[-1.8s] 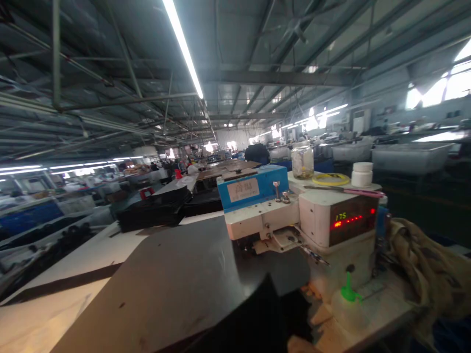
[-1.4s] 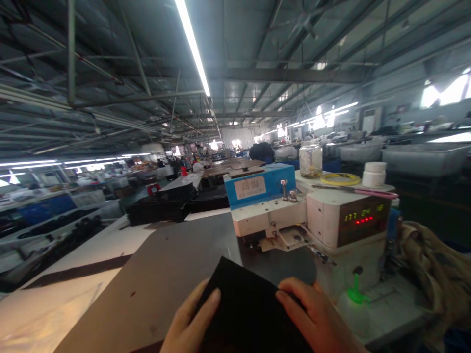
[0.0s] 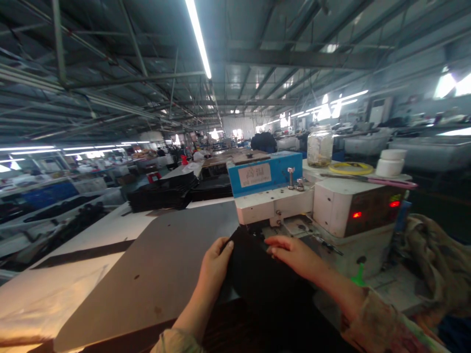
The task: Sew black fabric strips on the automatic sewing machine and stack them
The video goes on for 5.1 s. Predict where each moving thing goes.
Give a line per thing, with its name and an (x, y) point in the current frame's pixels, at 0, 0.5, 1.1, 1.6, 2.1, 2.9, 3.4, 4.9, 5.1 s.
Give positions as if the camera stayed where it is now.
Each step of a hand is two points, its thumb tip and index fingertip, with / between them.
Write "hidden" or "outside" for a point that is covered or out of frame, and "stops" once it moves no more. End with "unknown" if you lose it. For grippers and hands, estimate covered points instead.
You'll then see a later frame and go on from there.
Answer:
black fabric strip: (271, 294) (268, 290) (268, 290) (270, 294) (269, 296) (268, 298) (268, 296) (260, 302) (261, 305)
left hand: (235, 242)/(236, 245) (235, 243)/(236, 246) (235, 244)/(236, 246) (235, 244)/(236, 248) (229, 242)/(230, 241) (245, 255)/(246, 260) (231, 250)/(234, 243) (245, 244)/(247, 250) (244, 247)/(250, 250)
right hand: (274, 251)/(264, 243) (278, 242)/(269, 237) (279, 243)/(270, 237) (271, 253)/(260, 243) (264, 265)/(259, 265) (259, 264)/(249, 256) (260, 263)/(247, 254) (265, 263)/(246, 248) (266, 263)/(246, 250)

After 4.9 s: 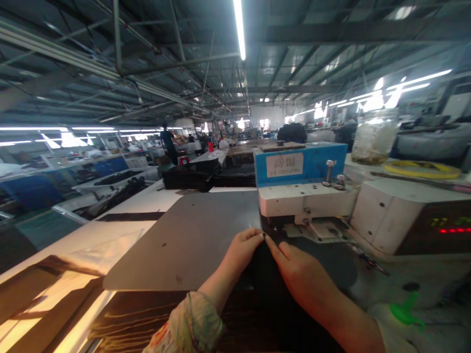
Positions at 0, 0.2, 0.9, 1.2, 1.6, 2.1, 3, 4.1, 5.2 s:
black fabric strip: (276, 299) (276, 302) (294, 294) (295, 291) (298, 293) (298, 291) (292, 287) (289, 278) (286, 271)
left hand: (265, 236)/(266, 242) (264, 239)/(270, 244) (272, 251)/(273, 244) (274, 252)/(273, 241) stops
right hand: (285, 260)/(265, 240) (286, 261)/(266, 243) (281, 238)/(273, 234) (280, 235)/(273, 230) (279, 234)/(272, 230) (278, 232)/(273, 229) (278, 232)/(275, 232) stops

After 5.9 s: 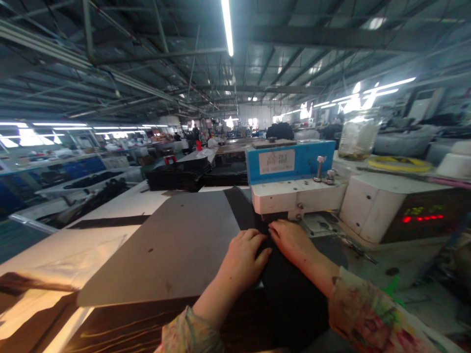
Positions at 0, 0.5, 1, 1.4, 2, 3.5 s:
black fabric strip: (278, 260) (270, 243) (257, 223) (246, 210) (237, 203) (204, 319)
left hand: (271, 251)/(270, 242) (271, 251)/(270, 240) (270, 250)/(270, 241) (260, 244)/(266, 240) (244, 231)/(243, 230) outside
right hand: (272, 229)/(269, 230) (272, 229)/(269, 231) (272, 229)/(270, 232) (271, 228)/(272, 234) (276, 236)/(272, 239) unknown

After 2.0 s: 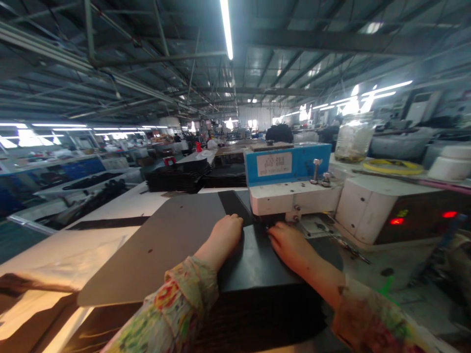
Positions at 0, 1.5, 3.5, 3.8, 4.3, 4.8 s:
black fabric strip: (235, 205) (202, 318) hidden hidden hidden hidden
black fabric strip: hidden hidden (284, 283) (283, 289) (280, 293) (270, 296)
left hand: (242, 232)/(241, 232) outside (253, 319)/(266, 292) (254, 233)/(255, 231) (263, 237)/(265, 241) (261, 236)/(259, 241)

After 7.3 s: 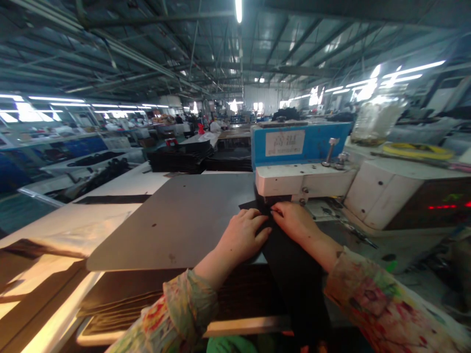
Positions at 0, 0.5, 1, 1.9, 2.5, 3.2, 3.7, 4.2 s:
black fabric strip: (294, 267) (290, 266) (288, 261) (282, 253) (279, 246) (276, 240) (266, 213) (248, 195)

